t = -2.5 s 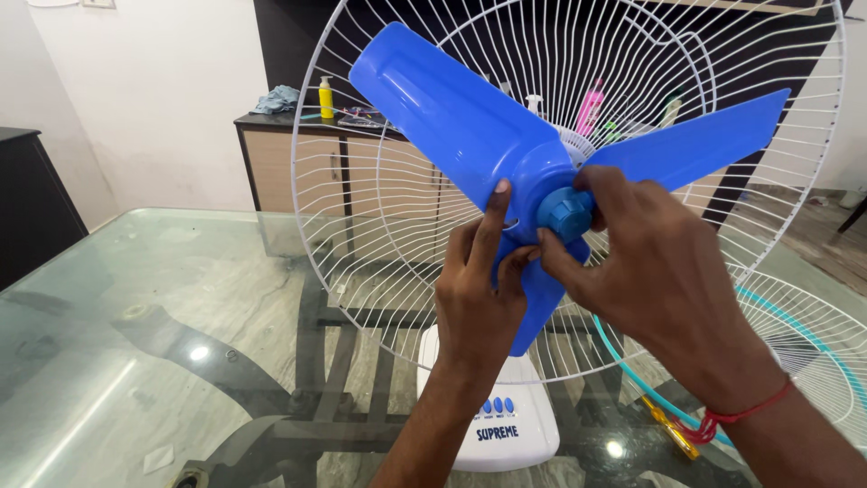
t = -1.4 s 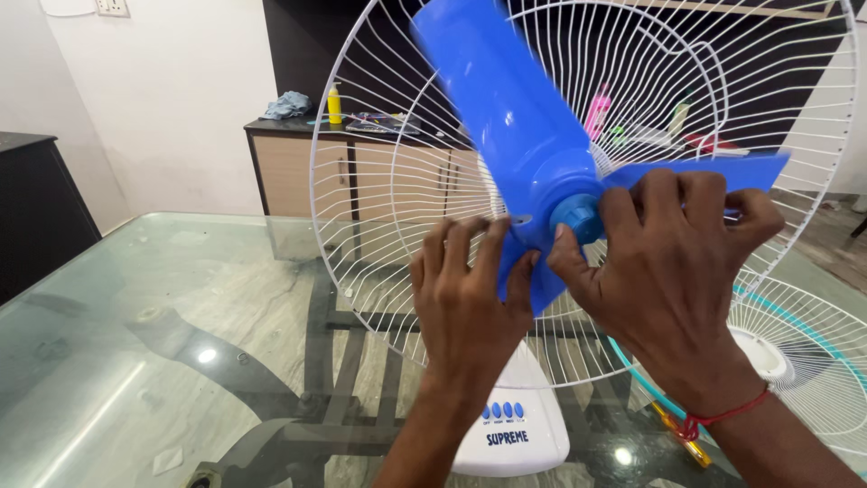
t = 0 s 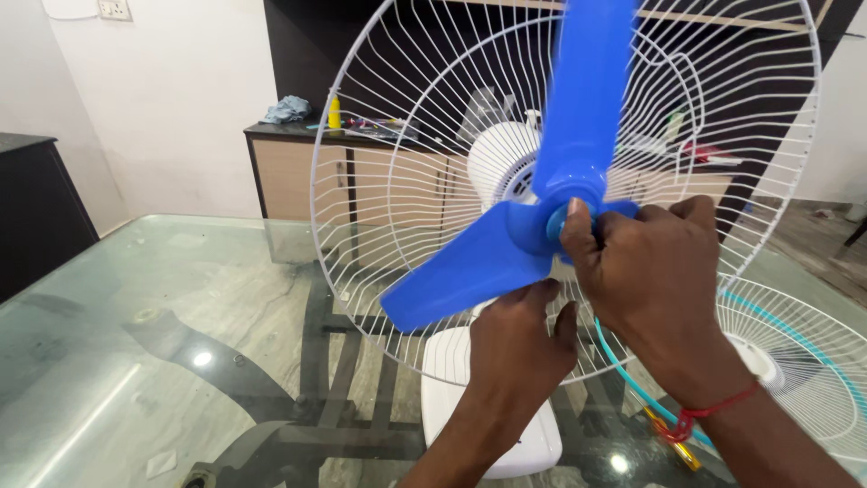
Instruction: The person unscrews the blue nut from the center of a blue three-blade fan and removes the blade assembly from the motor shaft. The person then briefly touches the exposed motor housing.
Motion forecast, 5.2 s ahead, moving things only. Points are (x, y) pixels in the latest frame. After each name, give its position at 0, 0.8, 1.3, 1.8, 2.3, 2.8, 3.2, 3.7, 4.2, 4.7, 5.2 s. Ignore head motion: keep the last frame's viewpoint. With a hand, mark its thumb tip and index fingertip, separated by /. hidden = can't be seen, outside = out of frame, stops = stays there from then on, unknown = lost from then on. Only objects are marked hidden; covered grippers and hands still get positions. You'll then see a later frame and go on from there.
left hand: (571, 306)/(558, 287) (552, 297)/(534, 312) (531, 285)/(518, 201) (541, 287)/(510, 207) (540, 284)/(503, 210) (540, 289)/(508, 214) (541, 287)/(512, 214) (545, 288)/(509, 212) (542, 291)/(511, 211) stops
right hand: (564, 208)/(604, 261) (588, 223)/(627, 276) (570, 222)/(579, 197) (545, 253)/(566, 208) (580, 207)/(608, 238) (541, 246)/(574, 203) (538, 220)/(599, 225) (581, 270)/(576, 209) (570, 297)/(634, 261) (601, 266)/(613, 241) (597, 286)/(653, 278)

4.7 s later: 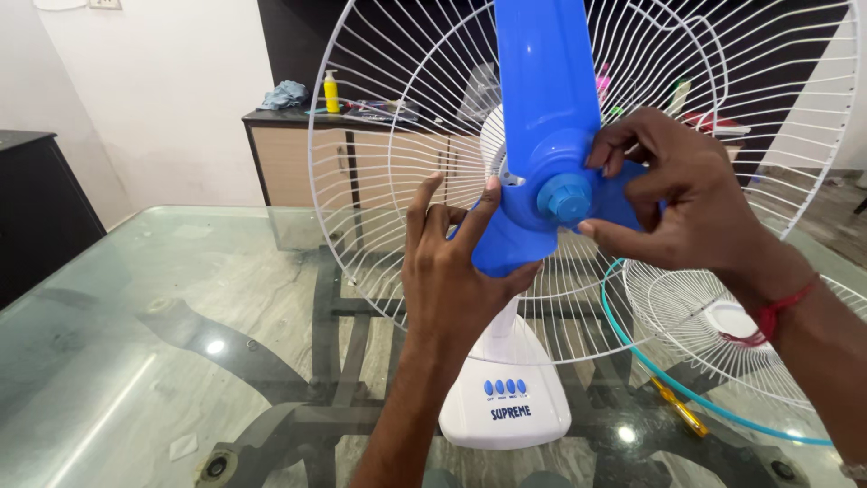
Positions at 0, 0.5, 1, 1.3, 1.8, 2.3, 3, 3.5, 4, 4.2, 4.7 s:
right hand: (589, 230)/(600, 204) (585, 250)/(640, 239) (571, 242)/(562, 189) (523, 253)/(537, 207) (552, 241)/(599, 161) (549, 249)/(599, 133) (554, 226)/(595, 132) (551, 242)/(590, 130) (547, 251)/(599, 129) (570, 237)/(588, 130) (551, 225)/(604, 117)

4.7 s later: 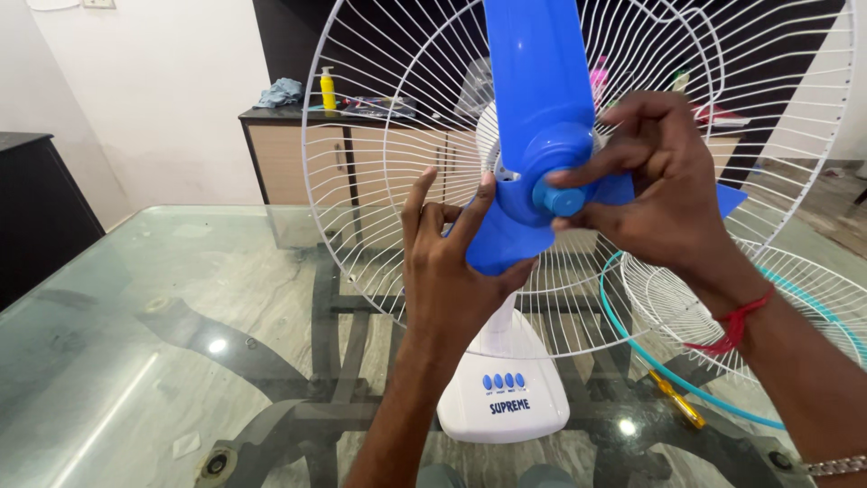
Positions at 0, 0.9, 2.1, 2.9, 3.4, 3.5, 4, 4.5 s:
right hand: (549, 218)/(600, 108) (533, 213)/(581, 182) (563, 160)/(588, 182) (558, 196)/(615, 234) (532, 190)/(552, 158) (552, 165)/(581, 142) (546, 223)/(548, 161) (550, 203)/(598, 171)

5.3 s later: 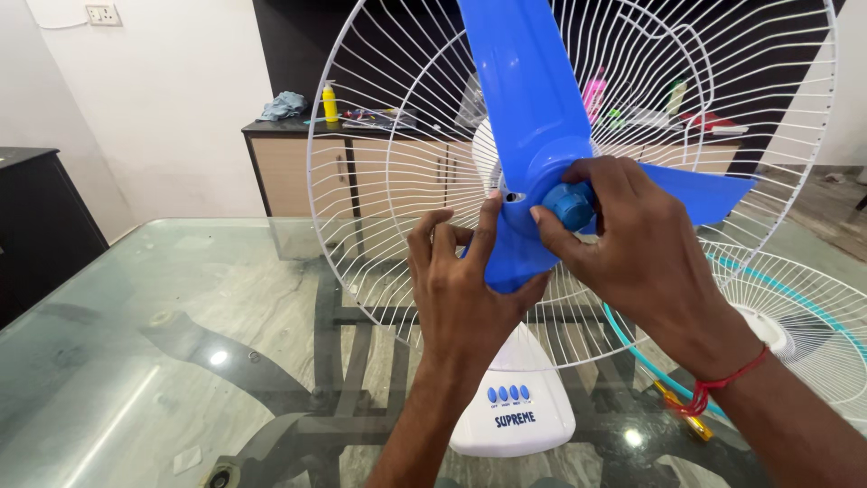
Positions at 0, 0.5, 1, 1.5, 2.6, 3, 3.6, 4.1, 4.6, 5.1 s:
left hand: (541, 270)/(495, 193) (537, 273)/(494, 194) (539, 273)/(494, 195) (550, 270)/(510, 200) (551, 271)/(515, 207) (552, 273)/(517, 203) (557, 273)/(522, 206) (557, 272)/(519, 200) (557, 276)/(522, 204) (560, 279)/(520, 202)
right hand: (536, 218)/(571, 175) (550, 237)/(581, 179) (546, 230)/(590, 193) (536, 220)/(593, 206) (579, 174)/(575, 247) (550, 242)/(572, 182) (588, 204)/(601, 194) (566, 198)/(590, 238) (575, 199)/(591, 227) (551, 208)/(587, 193)

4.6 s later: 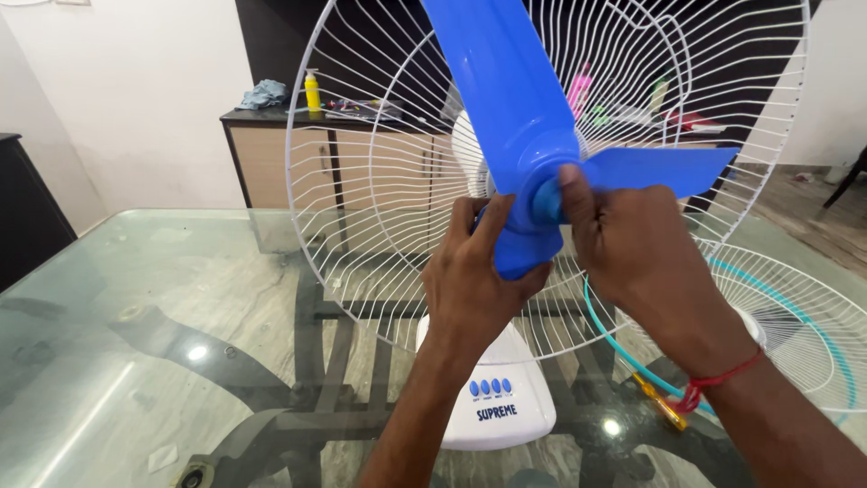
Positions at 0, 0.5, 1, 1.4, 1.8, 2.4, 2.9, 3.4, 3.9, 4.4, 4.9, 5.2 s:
blue plastic nut: (553, 201) (560, 196) (557, 193) (552, 191) (555, 194) (568, 185) (551, 190) (556, 184) (560, 185) (557, 191) (563, 186) (560, 195)
left hand: (545, 268)/(510, 195) (548, 271)/(509, 193) (530, 231)/(501, 199) (526, 218)/(500, 195) (527, 213)/(504, 200) (536, 212)/(508, 212) (529, 211)/(505, 205) (530, 214)/(507, 206) stops
right hand: (564, 190)/(579, 218) (540, 199)/(576, 184) (543, 211)/(578, 165) (531, 227)/(554, 167) (529, 204)/(567, 171) (555, 181)/(594, 209) (546, 211)/(586, 201) (550, 186)/(596, 230) (545, 188)/(608, 226) (537, 198)/(596, 205) (543, 198)/(584, 225) (541, 217)/(585, 188)

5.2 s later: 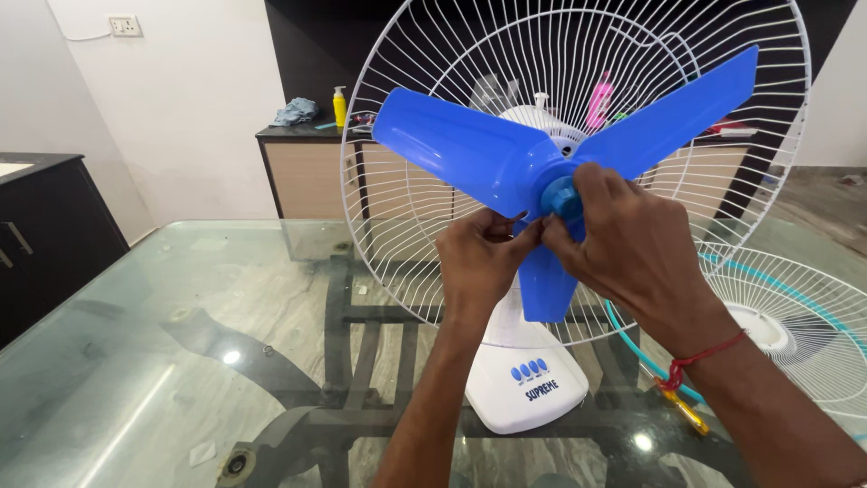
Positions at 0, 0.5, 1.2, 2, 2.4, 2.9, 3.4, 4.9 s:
right hand: (545, 218)/(584, 193) (559, 196)/(604, 224) (548, 206)/(598, 230) (571, 183)/(607, 237) (570, 189)/(603, 244) (577, 192)/(611, 246) (585, 210)/(585, 262) (559, 260)/(609, 264)

